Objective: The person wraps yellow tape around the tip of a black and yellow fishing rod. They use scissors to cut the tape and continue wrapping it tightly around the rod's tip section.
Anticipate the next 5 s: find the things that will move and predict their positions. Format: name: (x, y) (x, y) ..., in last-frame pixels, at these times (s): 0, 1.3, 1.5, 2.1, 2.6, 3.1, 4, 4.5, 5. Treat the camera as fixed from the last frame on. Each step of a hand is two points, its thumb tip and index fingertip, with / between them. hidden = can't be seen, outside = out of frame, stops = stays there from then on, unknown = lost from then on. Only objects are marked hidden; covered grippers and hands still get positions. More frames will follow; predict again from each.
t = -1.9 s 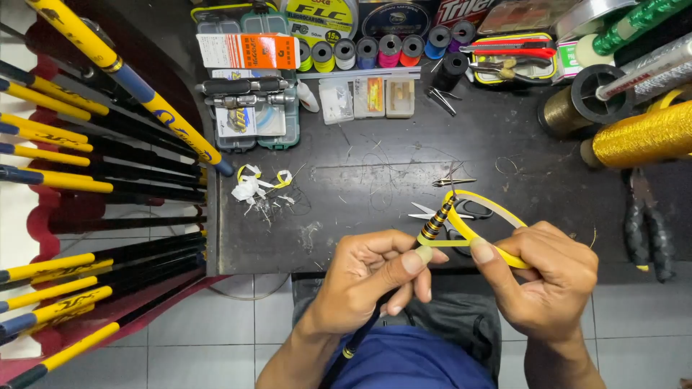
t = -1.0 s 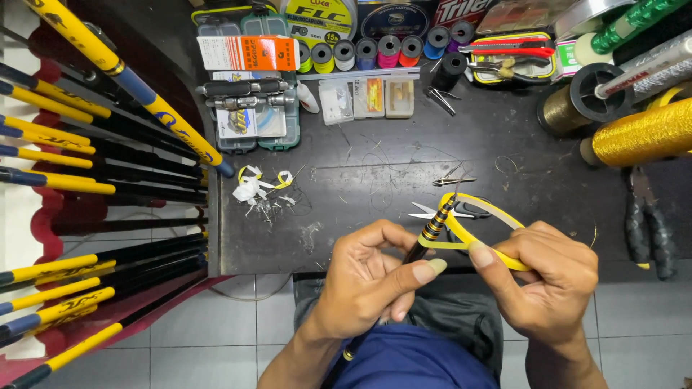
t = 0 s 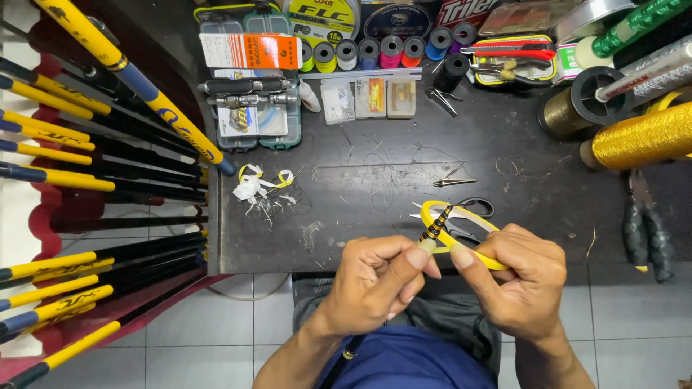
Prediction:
black and yellow telescopic fishing rod: (396, 283) (360, 271) (365, 277) (388, 286) (396, 279) (366, 269) (373, 276) (372, 283) (373, 276)
yellow tape roll: (467, 236) (386, 247) (410, 253) (432, 262) (433, 252) (407, 243) (449, 221) (468, 195) (452, 185)
black-handled scissors: (455, 218) (454, 226) (468, 224) (504, 254) (482, 251) (469, 223) (462, 217) stops
left hand: (422, 253)/(434, 279) (408, 240)/(408, 239) (410, 252)/(410, 254) (436, 266)/(435, 259) (440, 259)/(436, 265) (413, 248)/(410, 248) (393, 242)/(403, 239) (412, 252)/(406, 236) (403, 250)/(400, 235)
right hand: (458, 248)/(473, 276) (471, 246)/(457, 213) (500, 242)/(475, 206) (546, 270)/(501, 229) (534, 247)/(511, 256) (483, 248)/(473, 210) (458, 248)/(437, 256) (464, 217)/(474, 217) (410, 224)/(454, 214)

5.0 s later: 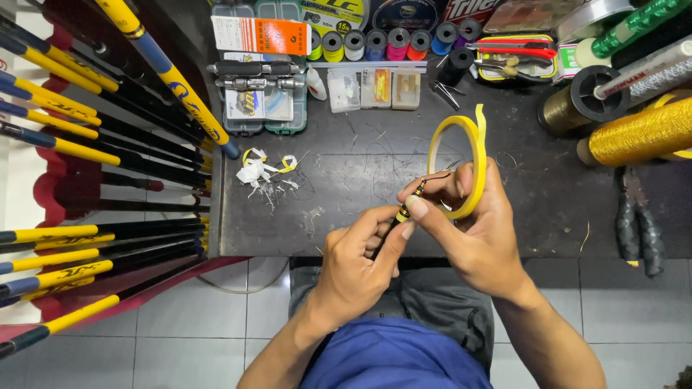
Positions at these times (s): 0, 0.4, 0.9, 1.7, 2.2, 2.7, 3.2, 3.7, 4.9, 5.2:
yellow tape roll: (457, 168) (465, 154) (455, 169) (454, 232) (454, 225) (455, 221) (457, 219) (459, 218) (473, 217) (475, 220)
left hand: (407, 231)/(404, 217) (395, 267)/(383, 258) (374, 278)/(383, 257) (396, 207)/(424, 242) (403, 214)/(430, 248) (407, 218)/(434, 244) (408, 217)/(435, 242) (408, 218)/(433, 239) (410, 213)/(433, 246) (410, 215)/(433, 246)
right hand: (415, 205)/(458, 195) (422, 184)/(470, 178) (414, 208)/(462, 196) (478, 246)/(453, 241) (469, 244)/(449, 237) (467, 243)/(451, 234) (468, 241)/(450, 233) (468, 239)/(452, 230) (456, 230)/(479, 264) (458, 231)/(488, 270)

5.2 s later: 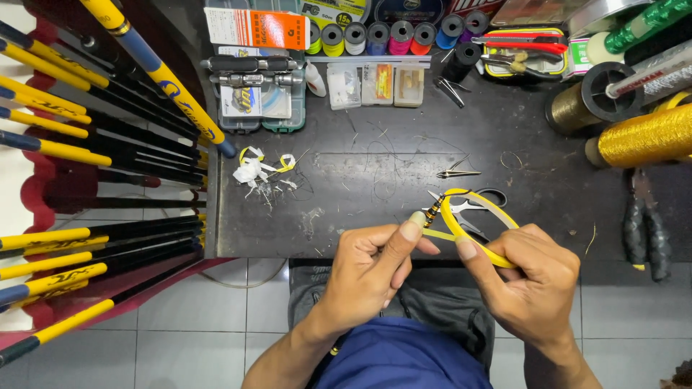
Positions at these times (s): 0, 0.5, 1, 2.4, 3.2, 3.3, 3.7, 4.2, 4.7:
black and yellow telescopic fishing rod: (389, 272) (391, 277) (390, 276) (396, 289) (395, 289) (394, 287) (388, 273) (373, 269) (378, 267)
yellow tape roll: (482, 228) (483, 230) (482, 231) (474, 233) (461, 236) (460, 236) (451, 239) (422, 238) (420, 237)
black-handled scissors: (468, 206) (468, 206) (468, 206) (468, 206) (468, 206) (468, 206) (468, 206) (464, 211) (482, 213)
left hand: (415, 224)/(438, 255) (417, 228)/(441, 260) (413, 227)/(437, 264) (420, 258)/(445, 263) (425, 255)/(433, 275) (426, 254)/(435, 273) (433, 246)/(428, 254) (416, 244)/(419, 240) (421, 247)/(422, 242)
right hand: (464, 240)/(495, 281) (466, 241)/(487, 278) (466, 242)/(497, 284) (460, 246)/(486, 281) (446, 248)/(477, 285) (447, 250)/(471, 284) (453, 255)/(449, 262) (487, 236)/(474, 194) (519, 235)/(484, 196)

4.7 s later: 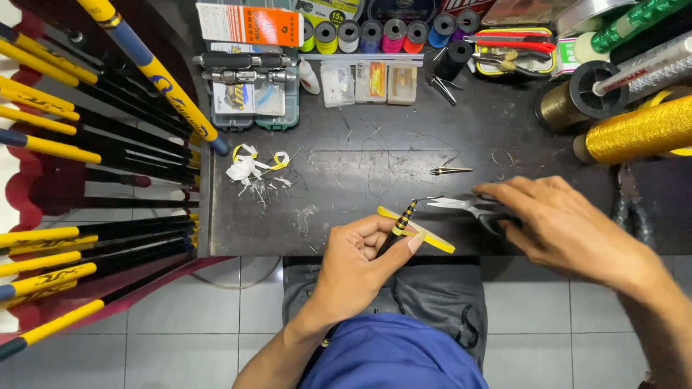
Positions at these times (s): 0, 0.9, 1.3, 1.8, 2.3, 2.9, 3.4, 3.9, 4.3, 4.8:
black and yellow telescopic fishing rod: (375, 260) (380, 260) (369, 254) (371, 252) (377, 260) (380, 267) (374, 262) (374, 262) (388, 266) (382, 253)
yellow tape roll: (416, 230) (415, 230) (407, 223) (415, 236) (449, 207) (485, 192) (469, 182) (466, 178) (487, 174) (464, 206)
black-handled scissors: (476, 207) (501, 212) (474, 206) (476, 200) stops
left hand: (417, 240)/(419, 236) (424, 235)/(425, 235) (414, 230)/(414, 229) (415, 230)/(413, 224) (402, 230)/(408, 224) (403, 235)/(418, 229) (405, 231)/(407, 229) (412, 246)/(400, 245) (399, 278)/(386, 275) (414, 218)/(410, 210)
right hand: (512, 229)/(478, 191) (524, 245)/(516, 209) (484, 235)/(482, 196) (425, 262)/(408, 260) (450, 232)/(437, 238) (463, 212)/(480, 218) (414, 217)/(461, 206) (415, 207)/(463, 203) (435, 210)/(485, 202) (512, 215)/(470, 239)

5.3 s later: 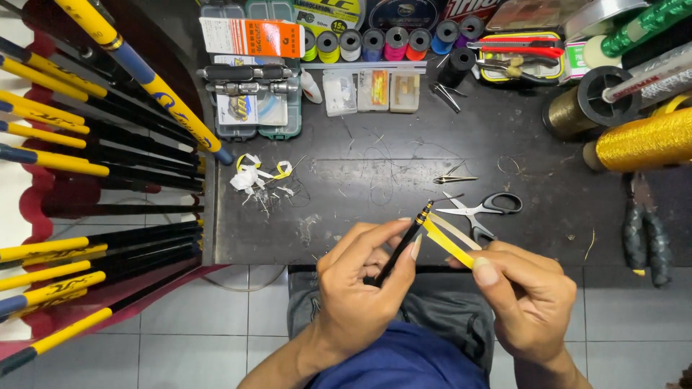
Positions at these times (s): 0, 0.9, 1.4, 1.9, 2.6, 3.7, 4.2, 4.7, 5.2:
black and yellow telescopic fishing rod: (385, 272) (386, 279) (385, 282) (383, 284) (385, 290) (388, 290) (381, 278) (356, 269) (359, 275)
yellow tape roll: (456, 243) (451, 241) (456, 239) (472, 234) (473, 239) (459, 238) (454, 244) (397, 229) (390, 231)
left hand: (413, 247)/(408, 222) (412, 250)/(410, 231) (408, 249)/(413, 231) (409, 253)/(410, 236) (398, 265)/(415, 245) (415, 251)/(420, 270) (428, 252)/(426, 240) (401, 244)/(401, 243) (408, 249)/(405, 249)
right hand: (482, 266)/(455, 266) (467, 260)/(449, 261) (463, 253)/(453, 260) (454, 243)/(471, 273) (458, 246)/(479, 280) (447, 245)/(470, 278) (451, 253)/(465, 280) (492, 232)/(486, 200) (503, 247)/(482, 212)

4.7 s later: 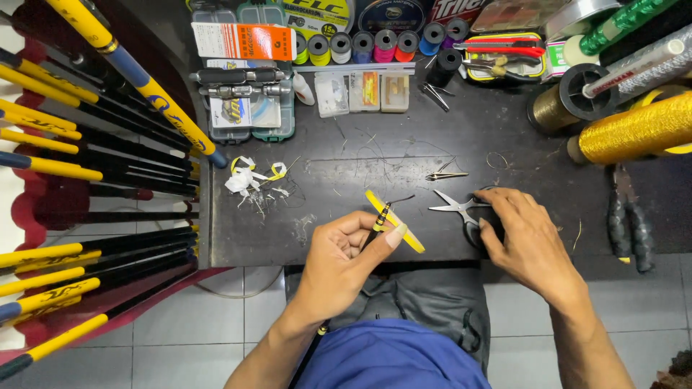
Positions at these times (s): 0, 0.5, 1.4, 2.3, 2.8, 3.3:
black and yellow telescopic fishing rod: (356, 263) (359, 268) (381, 269) (367, 263) (372, 262) (378, 270)
yellow tape roll: (395, 221) (388, 224) (414, 245) (406, 230) (433, 209) (452, 202)
black-handled scissors: (467, 210) (470, 217) (462, 223) (459, 210) stops
left hand: (399, 236)/(399, 235) (405, 240)/(403, 241) (427, 242)/(424, 244) (412, 239)/(411, 237) (390, 225)/(409, 227) (404, 239)/(409, 240)
right hand: (485, 225)/(478, 194) (496, 239)/(475, 205) (494, 213)/(474, 222) (444, 248)/(435, 213) (444, 231)/(431, 243) (475, 212)/(453, 226)

